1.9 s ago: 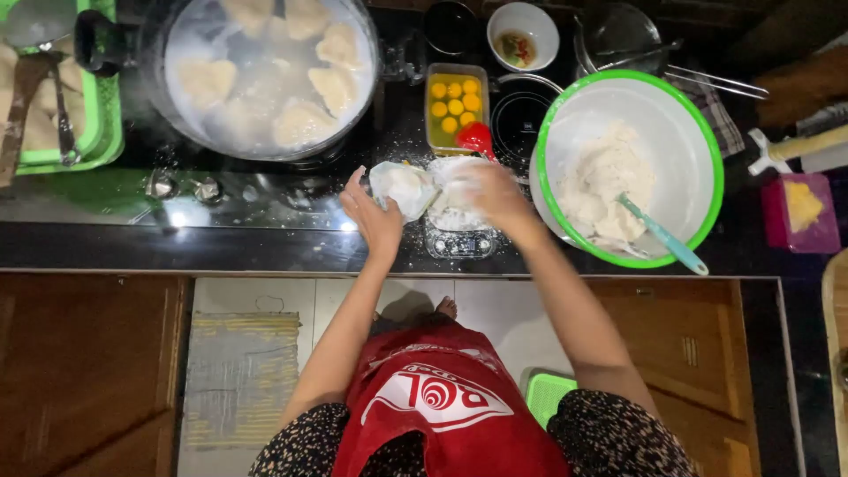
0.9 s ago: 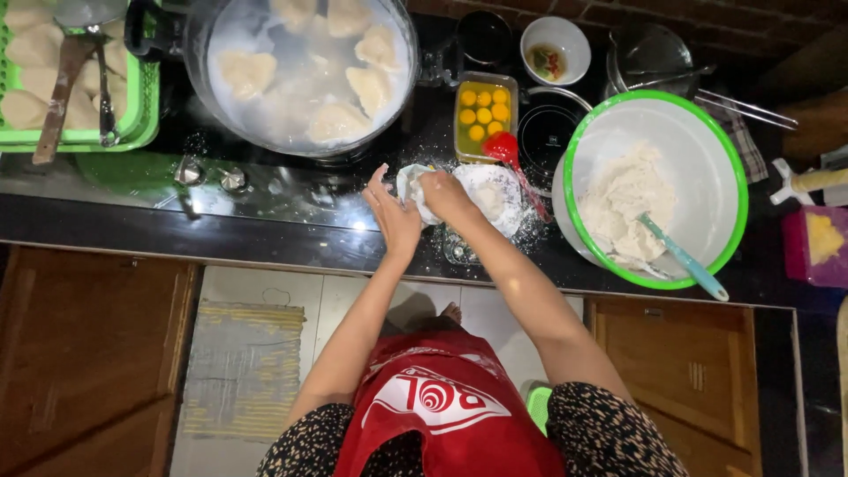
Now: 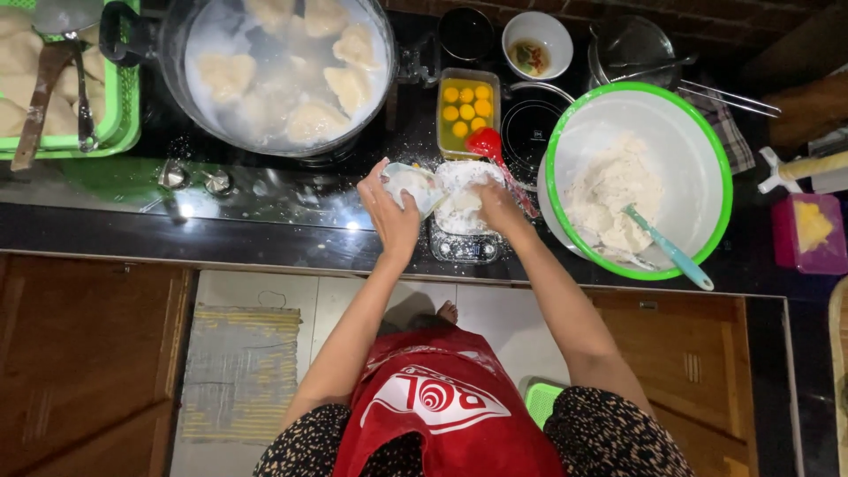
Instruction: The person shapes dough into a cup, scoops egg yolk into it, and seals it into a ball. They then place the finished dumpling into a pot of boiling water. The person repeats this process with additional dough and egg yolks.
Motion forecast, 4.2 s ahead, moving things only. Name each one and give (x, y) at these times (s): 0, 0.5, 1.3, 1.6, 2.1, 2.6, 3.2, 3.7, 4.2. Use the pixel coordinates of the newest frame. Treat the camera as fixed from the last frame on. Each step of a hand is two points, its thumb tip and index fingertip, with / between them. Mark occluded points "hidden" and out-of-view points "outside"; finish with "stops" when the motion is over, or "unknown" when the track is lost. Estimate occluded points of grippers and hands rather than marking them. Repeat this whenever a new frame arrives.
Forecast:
white dough piece: (468, 199) (464, 197) (463, 197) (462, 201) (470, 197) (469, 192) (477, 193) (483, 186) (481, 197)
left hand: (402, 197)/(386, 161) (408, 198)/(390, 163) (413, 196)/(393, 162) (412, 196)/(394, 161) (411, 196)/(393, 162) (412, 197)/(395, 163) (421, 197)/(406, 158) (422, 191)/(407, 151) (425, 192)/(411, 152)
right hand: (473, 218)/(468, 190) (465, 209)/(463, 184) (472, 213)/(466, 186) (474, 223)/(463, 191) (473, 204)/(470, 188) (458, 201)/(470, 179) (516, 172)/(473, 172) (495, 156)/(479, 158) (496, 169)/(463, 167)

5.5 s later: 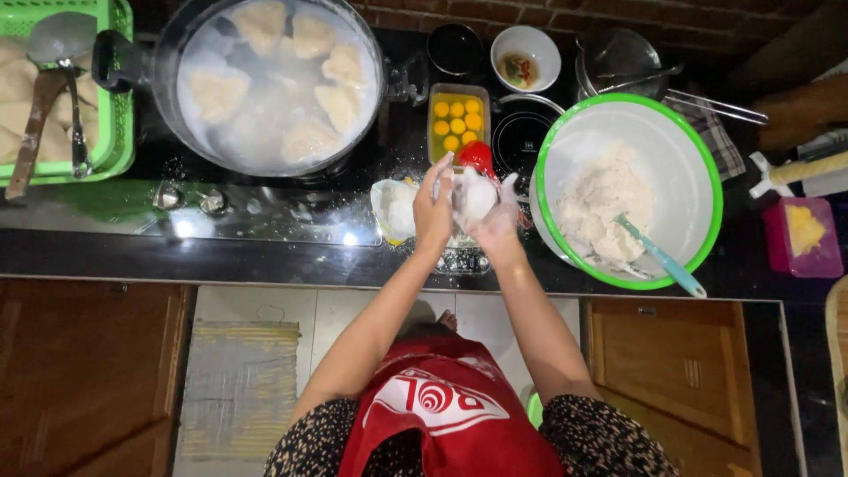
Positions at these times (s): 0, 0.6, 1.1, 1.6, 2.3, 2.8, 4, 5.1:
white dough piece: (477, 197) (477, 201) (477, 204) (480, 208) (476, 208) (405, 210) (370, 211) (448, 194)
left hand: (450, 174)/(452, 154) (444, 176)/(447, 157) (443, 178)/(445, 157) (442, 180)/(442, 157) (439, 183)/(442, 159) (389, 180)/(399, 169) (349, 193)/(360, 174) (436, 179)/(450, 172)
right hand: (522, 178)/(473, 170) (505, 167)/(465, 174) (490, 165)/(470, 174) (494, 173)/(471, 185) (477, 169)/(457, 182) (441, 178)/(443, 159) (408, 219)/(403, 212) (461, 210)/(454, 193)

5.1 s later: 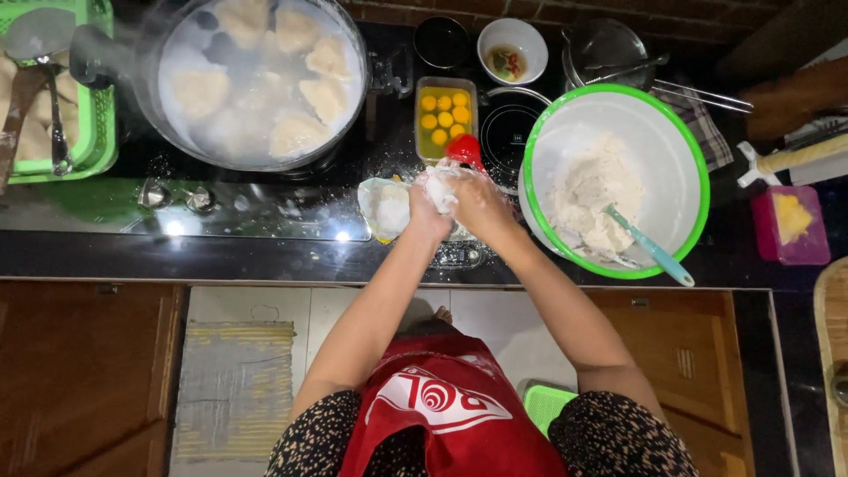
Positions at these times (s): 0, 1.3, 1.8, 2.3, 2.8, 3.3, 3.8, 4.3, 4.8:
white dough piece: (440, 191) (448, 191) (448, 191) (460, 177) (452, 194) (450, 196) (446, 205) (430, 212) (357, 201)
left hand: (429, 176)/(443, 168) (432, 161)/(452, 163) (437, 156)/(453, 157) (435, 152)/(451, 147) (442, 178)/(459, 174) (440, 164)/(459, 165) (438, 174)/(451, 175) (424, 188)/(431, 189) (341, 181)/(352, 174)
right hand: (453, 206)/(446, 189) (456, 210)/(448, 197) (458, 201)/(451, 188) (467, 187)/(462, 156) (464, 203)/(456, 196) (457, 207)/(455, 188) (455, 218)/(449, 193) (445, 209)/(428, 203) (407, 216)/(401, 210)

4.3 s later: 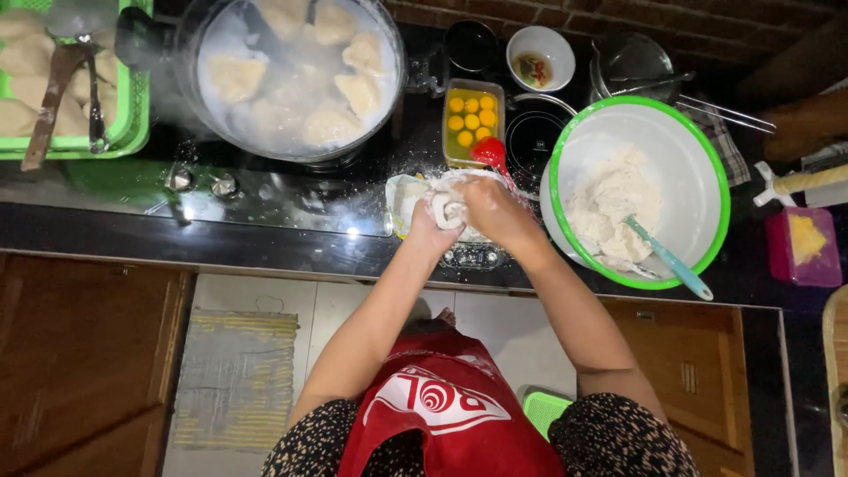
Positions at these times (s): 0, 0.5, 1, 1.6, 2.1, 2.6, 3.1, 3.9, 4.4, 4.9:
white dough piece: (448, 211) (376, 196) (382, 199) (410, 196) (474, 166) (466, 186) (477, 180) (464, 200) (468, 202) (490, 179)
left hand: (442, 187)/(449, 189) (362, 175)/(373, 168) (365, 179)/(377, 172) (400, 174)/(408, 168) (448, 132)/(468, 124) (454, 145)/(475, 149) (459, 145)/(464, 157) (455, 175)/(471, 176) (454, 187)/(472, 186) (463, 188)/(479, 188)
right hand: (466, 209)/(449, 201) (421, 215)/(415, 208) (422, 206)/(425, 211) (441, 189)/(446, 169) (480, 174)/(475, 141) (475, 200)/(464, 180) (480, 195)/(479, 174) (473, 209)/(469, 189) (483, 210)/(471, 199) (496, 196)/(493, 157)

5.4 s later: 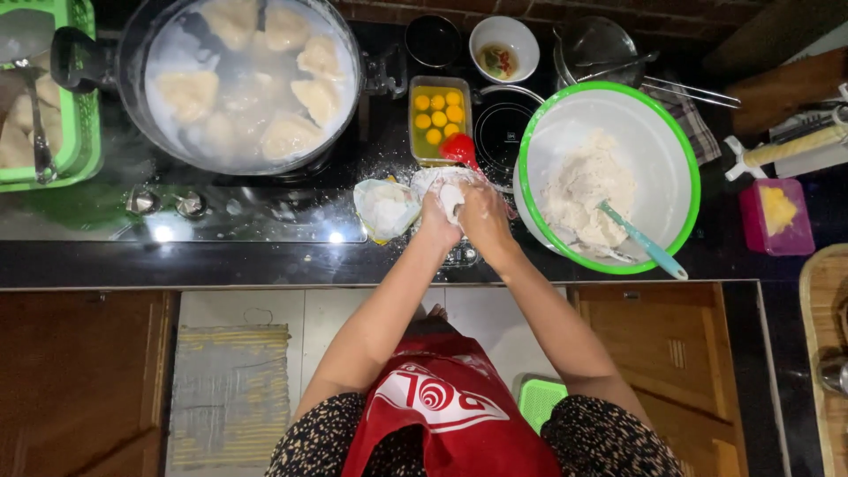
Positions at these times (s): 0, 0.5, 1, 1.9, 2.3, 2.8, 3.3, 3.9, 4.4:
white dough piece: (450, 200) (449, 204) (458, 182) (452, 207) (453, 208) (471, 183) (456, 211) (457, 213) (466, 191)
left hand: (444, 189)/(458, 190) (443, 185)/(454, 186) (443, 157)/(457, 155) (441, 164)/(458, 156) (441, 166)/(459, 159) (443, 167)/(459, 159) (449, 176)/(466, 170) stops
right hand: (463, 208)/(458, 188) (465, 206)/(456, 198) (470, 189)/(456, 161) (464, 215)/(457, 199) (466, 216)/(462, 204) (479, 198)/(472, 159) (472, 216)/(462, 205) (472, 215)/(460, 211) (478, 204)/(464, 169)

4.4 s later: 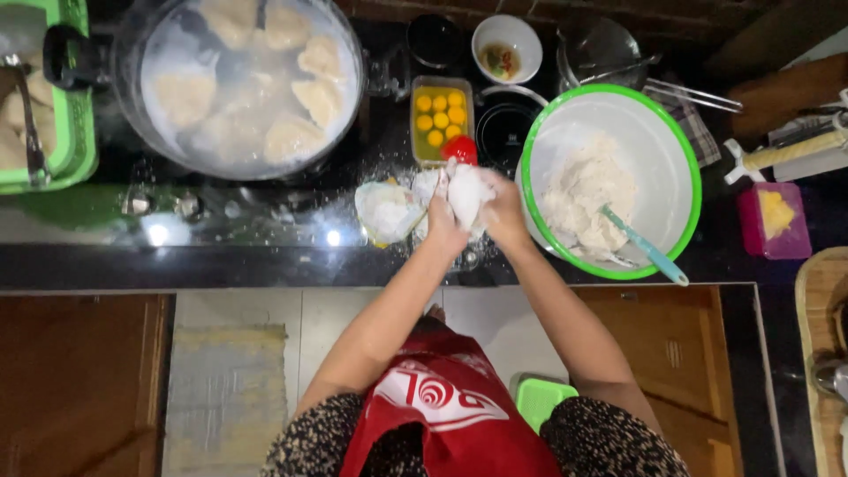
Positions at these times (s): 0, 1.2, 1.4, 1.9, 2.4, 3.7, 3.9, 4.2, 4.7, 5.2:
white dough piece: (465, 193) (463, 207) (468, 197) (463, 227) (460, 235) (433, 211) (430, 210) (430, 207) (424, 203) (420, 200)
red plastic spoon: (461, 150) (461, 150) (461, 150) (461, 150) (461, 150) (456, 120) (455, 131) (454, 137) (457, 142) (454, 133)
left hand: (452, 180)/(467, 174) (450, 175)/(466, 170) (452, 186)/(468, 181) (456, 199)/(470, 194) (453, 205)/(467, 200) (417, 190)/(434, 181) (415, 190)/(431, 180) (415, 186)/(430, 177) (408, 187)/(423, 177) (404, 185)/(418, 174)
right hand: (477, 207)/(463, 172) (469, 214)/(461, 188) (470, 216)/(467, 171) (477, 222)/(470, 220) (465, 219)/(461, 228) (501, 174)/(493, 151) (501, 165)/(491, 147) (493, 158)/(489, 149) (492, 154)/(490, 149) (502, 138)/(498, 132)

